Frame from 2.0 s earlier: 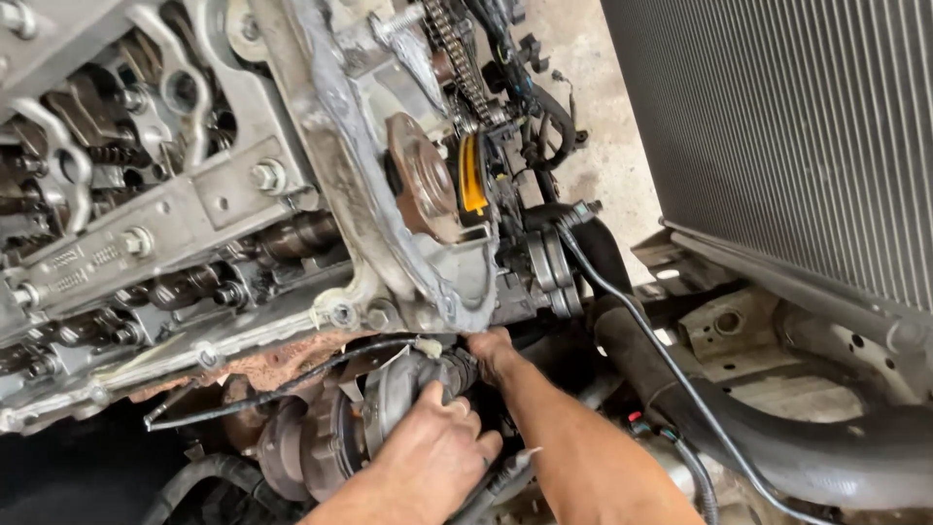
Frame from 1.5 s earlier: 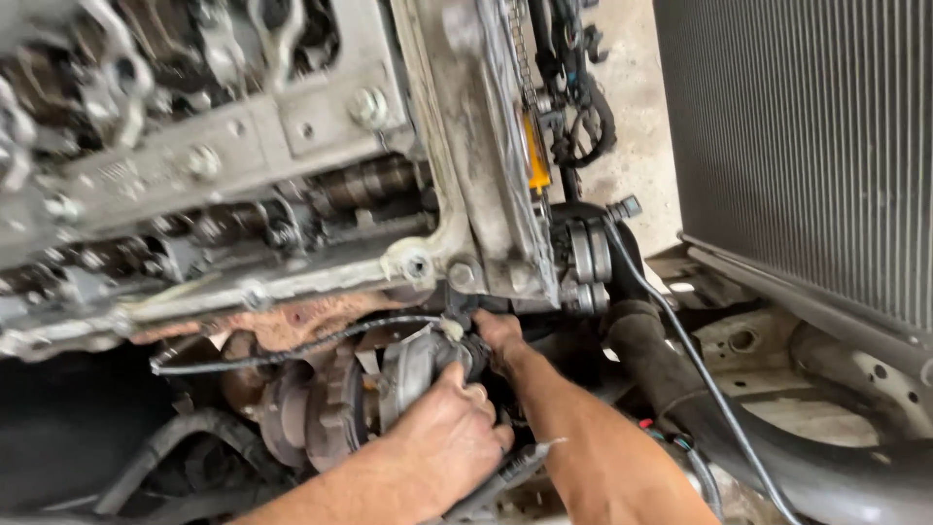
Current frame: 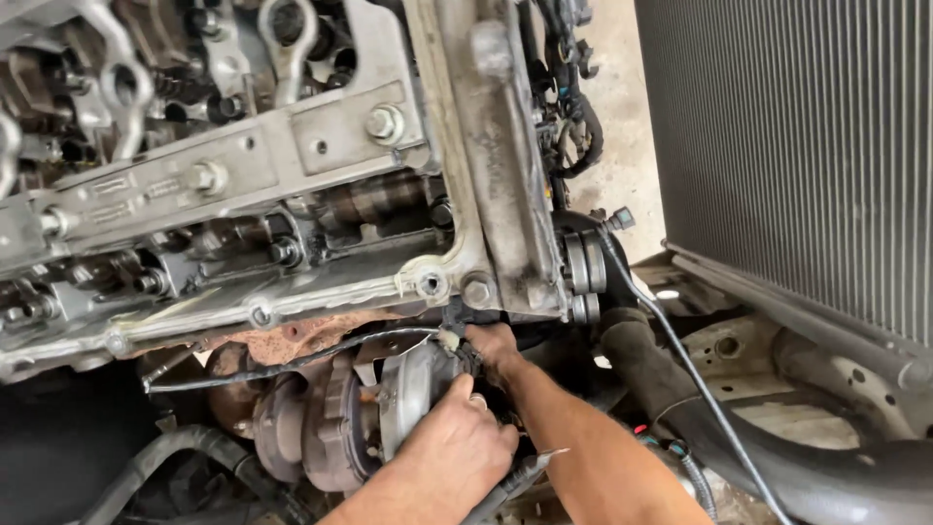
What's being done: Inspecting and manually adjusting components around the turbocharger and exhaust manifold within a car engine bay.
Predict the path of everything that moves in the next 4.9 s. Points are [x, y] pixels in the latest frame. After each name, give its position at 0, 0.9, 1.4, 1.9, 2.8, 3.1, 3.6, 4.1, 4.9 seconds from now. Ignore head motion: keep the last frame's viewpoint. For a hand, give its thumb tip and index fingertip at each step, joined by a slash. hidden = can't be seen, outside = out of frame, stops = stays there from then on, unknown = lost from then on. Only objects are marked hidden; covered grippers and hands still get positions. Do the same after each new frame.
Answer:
turbocharger with rusty exhaust manifold: [343, 394] [340, 405] [341, 403] [349, 416] [345, 413] [354, 401] [361, 388] [367, 380] [379, 373]
left hand: [495, 445]/[484, 445] [492, 452]/[482, 450] [491, 448]/[480, 448] [498, 461]/[483, 459] [496, 449]/[494, 444] [479, 453]/[475, 463] [429, 509]/[435, 493] [433, 502]/[429, 497] [482, 472]/[486, 447]
right hand: [462, 334]/[474, 349] [476, 396]/[430, 359] [488, 354]/[480, 345] [501, 359]/[500, 357] [491, 394]/[473, 354] [496, 385]/[469, 344] [493, 351]/[490, 344] [510, 355]/[507, 351] [510, 370]/[507, 363]

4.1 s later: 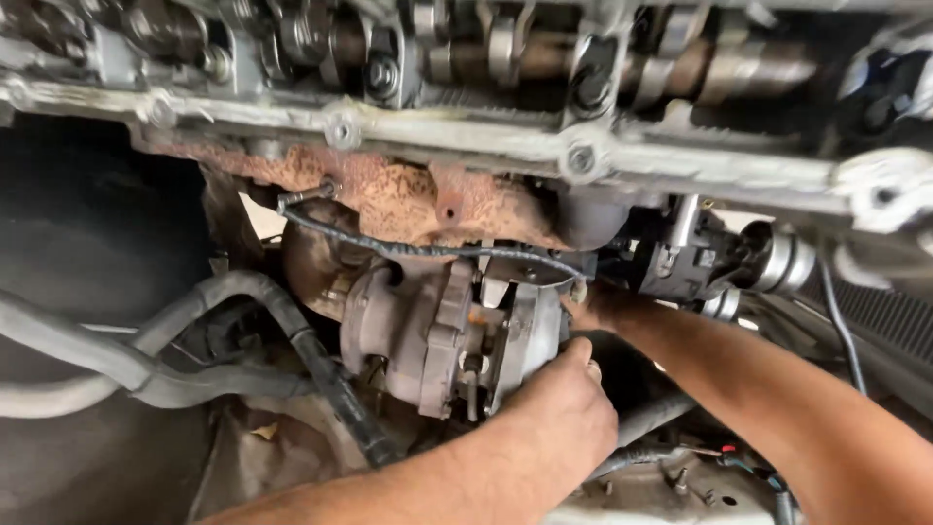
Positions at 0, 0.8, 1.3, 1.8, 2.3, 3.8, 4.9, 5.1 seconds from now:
turbocharger with rusty exhaust manifold: [437, 292] [443, 290] [423, 290] [461, 305] [480, 304] [459, 294] [455, 294] [464, 300]
left hand: [557, 431]/[548, 424] [598, 415]/[606, 392] [568, 361]/[544, 338] [502, 425]/[497, 336] [492, 436]/[483, 336] [393, 337]/[396, 309] [397, 334]/[398, 308] [404, 329]/[404, 302]
right hand: [561, 313]/[560, 308] [551, 328]/[548, 321] [544, 312]/[534, 286] [559, 308]/[550, 294] [606, 318]/[590, 308] [608, 230]/[578, 238] [597, 249]/[601, 254] [599, 245]/[609, 248]

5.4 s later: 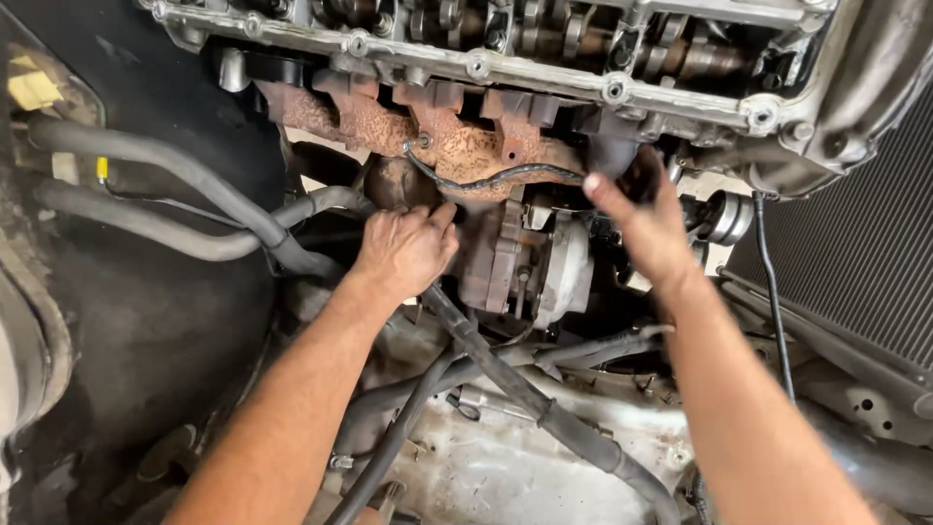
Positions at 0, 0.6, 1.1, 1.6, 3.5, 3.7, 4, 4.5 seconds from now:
left hand: [450, 231]/[449, 212] [446, 229]/[443, 216] [448, 231]/[443, 226] [449, 231]/[445, 226] [508, 322]/[502, 335] [467, 324]/[478, 296] [510, 363]/[514, 342] [520, 386]/[513, 320]
right hand: [590, 193]/[633, 151] [570, 162]/[591, 147] [559, 163]/[590, 148] [560, 158]/[584, 144] [607, 284]/[591, 281] [586, 266]/[578, 259] [587, 242]/[588, 234] [595, 255]/[560, 247]

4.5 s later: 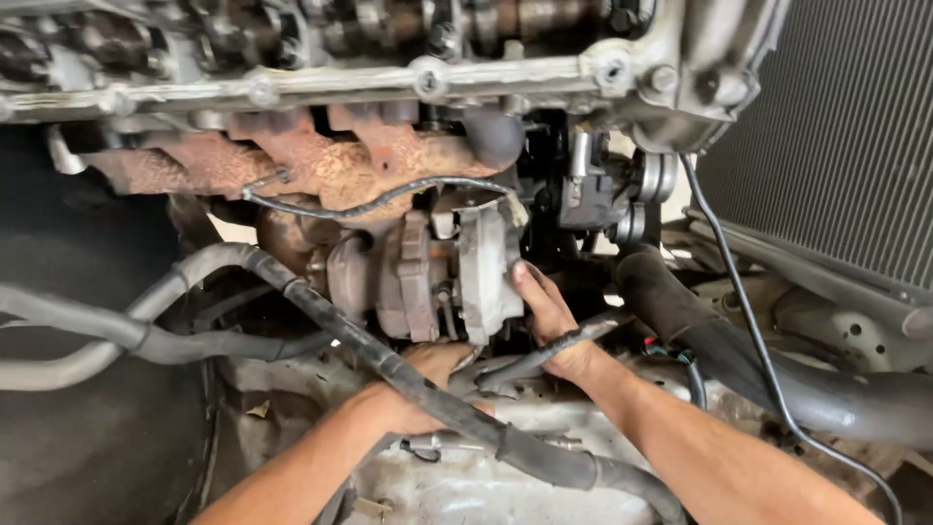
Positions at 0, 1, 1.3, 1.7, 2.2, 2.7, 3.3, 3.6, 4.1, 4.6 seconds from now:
turbocharger with rusty exhaust manifold: [401, 233] [396, 248] [400, 245] [400, 239] [404, 240] [392, 235] [415, 242] [398, 247] [380, 241] [391, 254]
left hand: [479, 428]/[463, 352] [480, 459]/[457, 371] [483, 451]/[438, 392] [483, 443]/[437, 405] [488, 425]/[445, 376] [477, 435]/[451, 364] [518, 389]/[484, 371] [472, 414]/[440, 364] [442, 424]/[414, 370] [462, 425]/[438, 383]
right hand: [519, 270]/[487, 266] [522, 279]/[499, 271] [527, 278]/[510, 278] [521, 268]/[502, 272] [526, 276]/[508, 267] [516, 272]/[491, 268] [539, 251]/[499, 256] [538, 249]/[517, 271] [546, 226]/[493, 260] [555, 218]/[496, 256]

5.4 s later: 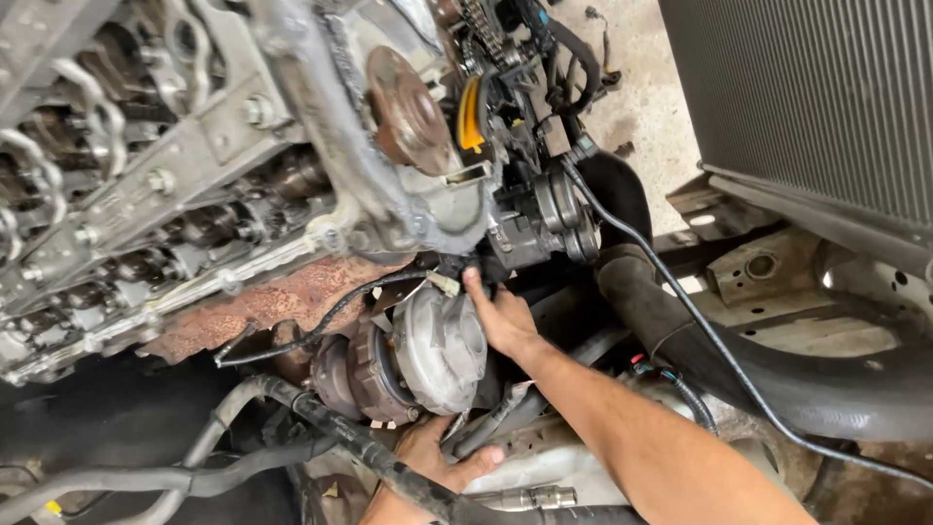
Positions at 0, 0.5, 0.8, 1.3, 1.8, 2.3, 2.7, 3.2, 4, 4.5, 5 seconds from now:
turbocharger with rusty exhaust manifold: [364, 343] [345, 343] [353, 333] [349, 335] [354, 332] [361, 333] [354, 326] [362, 323] [366, 324] [333, 347] [316, 355]
left hand: [495, 458]/[462, 420] [467, 464]/[448, 414] [463, 471]/[444, 415] [496, 467]/[456, 405] [442, 423]/[442, 423] [461, 416]/[449, 430] [452, 404]/[436, 443] [437, 414]/[431, 415] [422, 431]/[427, 442] [381, 496]/[392, 484] [264, 358]/[251, 346]
right hand: [474, 275]/[492, 299] [461, 280]/[488, 309] [464, 274]/[489, 306] [462, 275]/[488, 301] [467, 273]/[494, 295] [481, 278]/[500, 310] [477, 273]/[498, 302] [481, 274]/[500, 304] [480, 286]/[500, 282] [416, 323]/[455, 290] [380, 298]/[400, 244]

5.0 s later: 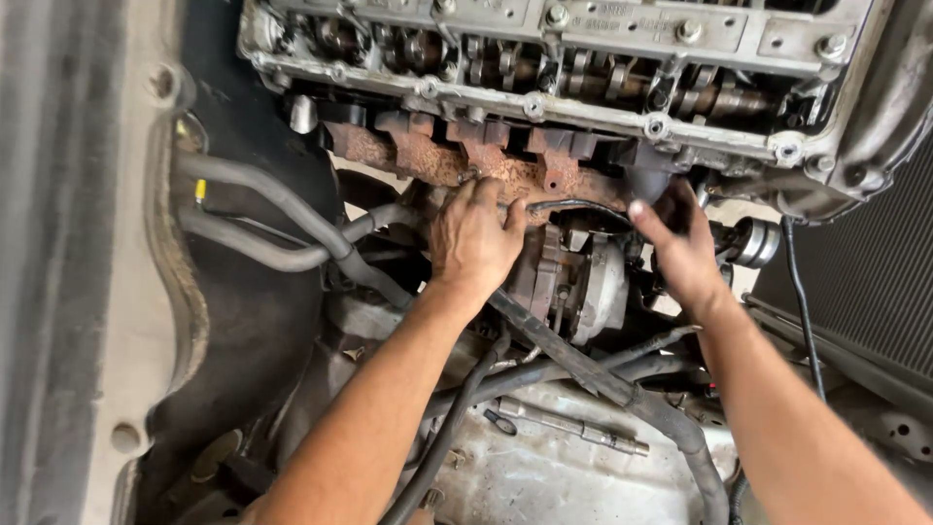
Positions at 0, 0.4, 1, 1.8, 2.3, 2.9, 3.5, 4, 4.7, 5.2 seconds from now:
turbocharger with rusty exhaust manifold: [542, 233] [555, 226] [529, 222] [539, 237] [542, 238] [549, 234] [541, 234] [529, 232] [515, 239] [514, 234]
left hand: [521, 208]/[502, 193] [546, 244]/[534, 224] [562, 251]/[553, 227] [571, 175]/[561, 137] [561, 178]/[552, 144] [566, 154]/[538, 133] [507, 168]/[508, 142] [458, 140]/[448, 136] [407, 128]/[385, 116] [415, 128]/[373, 114]
right hand: [638, 221]/[664, 194] [632, 173]/[680, 163] [632, 162]/[664, 160] [632, 152]/[670, 161] [624, 168]/[664, 186] [629, 158]/[672, 177] [633, 148]/[673, 167] [638, 158]/[644, 153] [631, 164]/[634, 157] [638, 152]/[625, 158]

